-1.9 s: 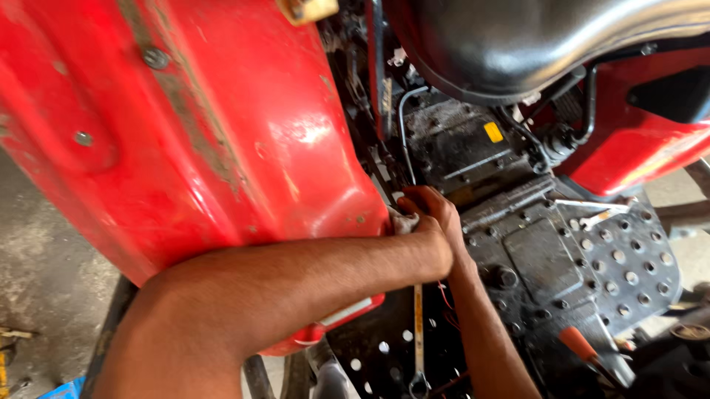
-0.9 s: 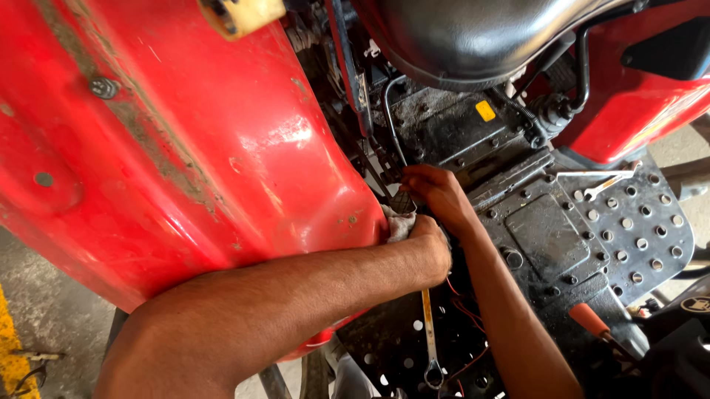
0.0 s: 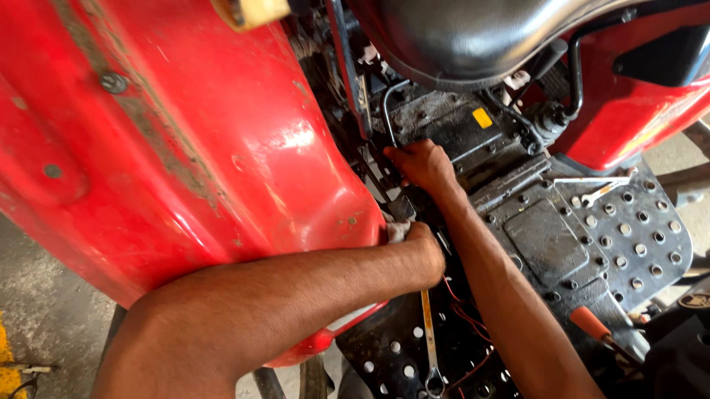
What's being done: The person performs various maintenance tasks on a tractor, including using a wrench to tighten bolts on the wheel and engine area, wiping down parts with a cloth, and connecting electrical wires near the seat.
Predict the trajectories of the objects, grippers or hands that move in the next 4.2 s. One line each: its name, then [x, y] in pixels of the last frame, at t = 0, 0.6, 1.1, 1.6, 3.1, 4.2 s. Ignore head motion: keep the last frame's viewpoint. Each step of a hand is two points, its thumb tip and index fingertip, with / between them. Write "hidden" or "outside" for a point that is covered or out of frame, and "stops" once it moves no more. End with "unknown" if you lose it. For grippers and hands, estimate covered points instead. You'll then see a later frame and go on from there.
left hand: [415, 266]/[422, 256] [415, 268]/[422, 258] [414, 269]/[421, 259] [413, 268]/[420, 258] [414, 256]/[437, 274] [393, 238]/[416, 261]
right hand: [388, 151]/[398, 167] [385, 152]/[397, 161] [387, 152]/[398, 158] [386, 155]/[396, 162] [358, 131]/[356, 127] [349, 143]/[339, 107]

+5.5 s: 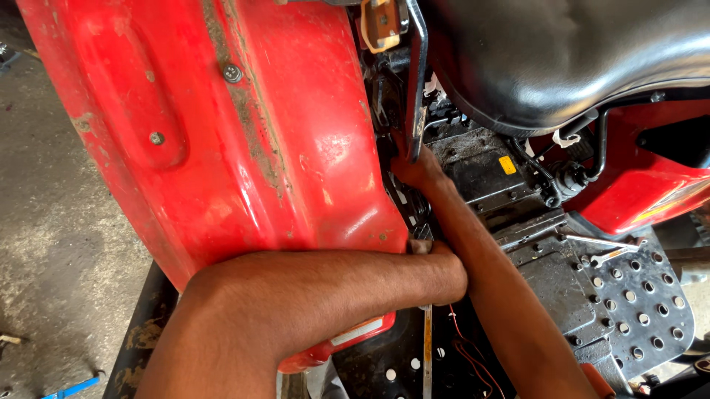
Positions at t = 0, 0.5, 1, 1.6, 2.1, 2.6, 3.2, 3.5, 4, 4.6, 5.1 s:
grey cloth rag: [420, 246] [422, 249] [420, 248] [426, 256] [423, 254] [424, 241] [420, 318] [395, 348] stops
long ring wrench with yellow band: [427, 338] [427, 338] [427, 338] [427, 338] [427, 338] [427, 338] [427, 338] [427, 338] [427, 338] [427, 338] [432, 322]
small silver spanner: hidden hidden hidden hidden hidden hidden hidden [501, 297] [476, 272] [469, 268] [460, 272]
left hand: [416, 255]/[428, 276] [419, 253]/[438, 273] [423, 257]/[442, 277] [425, 260]/[444, 283] [426, 253]/[437, 282] [461, 290]/[462, 284] [469, 306]/[464, 300] [468, 296]/[465, 292] [439, 269]/[441, 264] [429, 265]/[430, 260] [431, 265]/[431, 260]
right hand: [391, 155]/[393, 128] [395, 154]/[396, 114] [401, 158]/[403, 126] [401, 160]/[410, 132] [402, 160]/[407, 134] [417, 164]/[412, 143] [521, 242]/[512, 236] [526, 273]/[518, 268] [562, 278]/[557, 268] [435, 338]/[434, 323] [431, 364]/[446, 333]

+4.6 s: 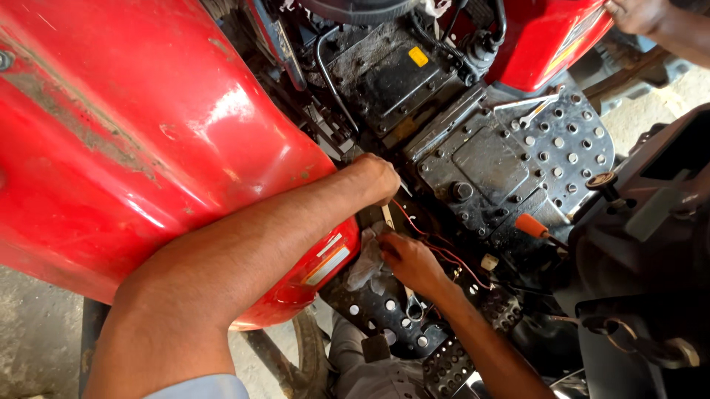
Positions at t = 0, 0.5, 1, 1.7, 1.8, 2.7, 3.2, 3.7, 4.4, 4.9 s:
long ring wrench with yellow band: [396, 246] [391, 246] [418, 311] [419, 267] [424, 254] [323, 120] [322, 102] [327, 102] [337, 109] [384, 185]
left hand: [367, 195]/[370, 191] [368, 195]/[370, 191] [344, 158]/[345, 152] [340, 151]/[343, 150] [341, 143]/[343, 139] [300, 123]/[294, 105] [311, 130]/[312, 104] [310, 133]/[307, 99] [321, 124]/[319, 97] [315, 121]/[306, 101]
right hand: [382, 255]/[380, 244] [395, 279]/[403, 251] [423, 325]/[429, 283] [440, 307]/[435, 260] [442, 288]/[426, 253] [325, 128]/[321, 105] [329, 121]/[321, 96] [333, 119]/[326, 98] [337, 121]/[330, 101] [391, 217]/[389, 202]

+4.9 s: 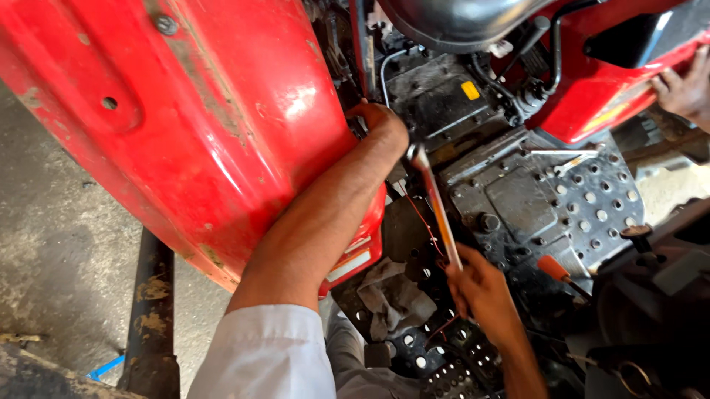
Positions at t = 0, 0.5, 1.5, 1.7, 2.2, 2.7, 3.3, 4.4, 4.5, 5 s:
long ring wrench with yellow band: [444, 231] [426, 266] [402, 255] stops
left hand: [381, 140]/[377, 118] [376, 142]/[373, 122] [450, 144]/[447, 146] [454, 147]/[451, 147] [477, 135]/[474, 134] [472, 137]/[470, 140] [468, 135]/[467, 139] [464, 142]/[462, 143] [465, 142]/[461, 144] [466, 157]/[463, 153]
right hand: [447, 267]/[444, 248] [443, 308]/[441, 284] [434, 220]/[429, 216] [410, 169]/[411, 165] [352, 109]/[353, 89] [341, 96]/[344, 72] [340, 87]/[343, 64] [334, 81]/[335, 60] [335, 90]/[335, 69] [339, 104]/[338, 93]

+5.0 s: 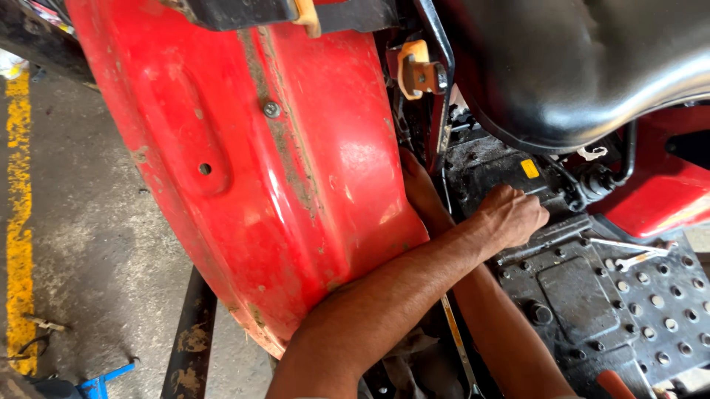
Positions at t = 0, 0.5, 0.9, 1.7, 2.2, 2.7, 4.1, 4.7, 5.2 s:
left hand: [523, 222]/[520, 218] [514, 232]/[512, 223] [516, 229]/[515, 224] [489, 228]/[495, 226] [497, 235]/[499, 231] stops
right hand: [387, 163]/[385, 150] [380, 162]/[377, 145] [380, 159]/[376, 147] [377, 168]/[369, 157] [380, 157]/[374, 151] [384, 153]/[375, 149] [390, 152]/[379, 148] [385, 154]/[378, 150] [381, 161]/[374, 150]

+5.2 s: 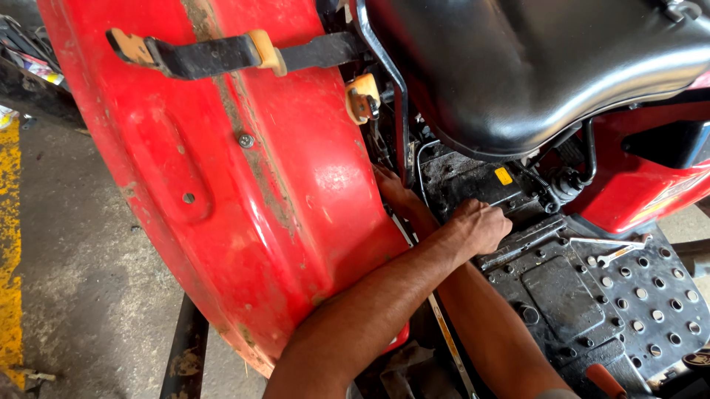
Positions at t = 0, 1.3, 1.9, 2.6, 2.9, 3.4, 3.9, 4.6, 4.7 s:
red tractor fender: [247, 175] [247, 175] [246, 166] [237, 181] [240, 180] [261, 161] [259, 173] [250, 170] [251, 177]
left hand: [485, 234]/[488, 232] [479, 193]/[471, 189] [195, 355]/[178, 334] [171, 382]/[207, 348] [170, 371]/[203, 339] [193, 348]/[223, 325] [195, 349]/[227, 328] [189, 364]/[215, 338] [186, 373]/[212, 339]
right hand: [370, 172]/[363, 163] [432, 196]/[424, 192] [408, 239]/[392, 223] [394, 252]/[374, 245] [389, 259]/[375, 254] [394, 251]/[382, 249] [398, 249]/[387, 247] [397, 250]/[384, 250] [394, 250]/[381, 252]

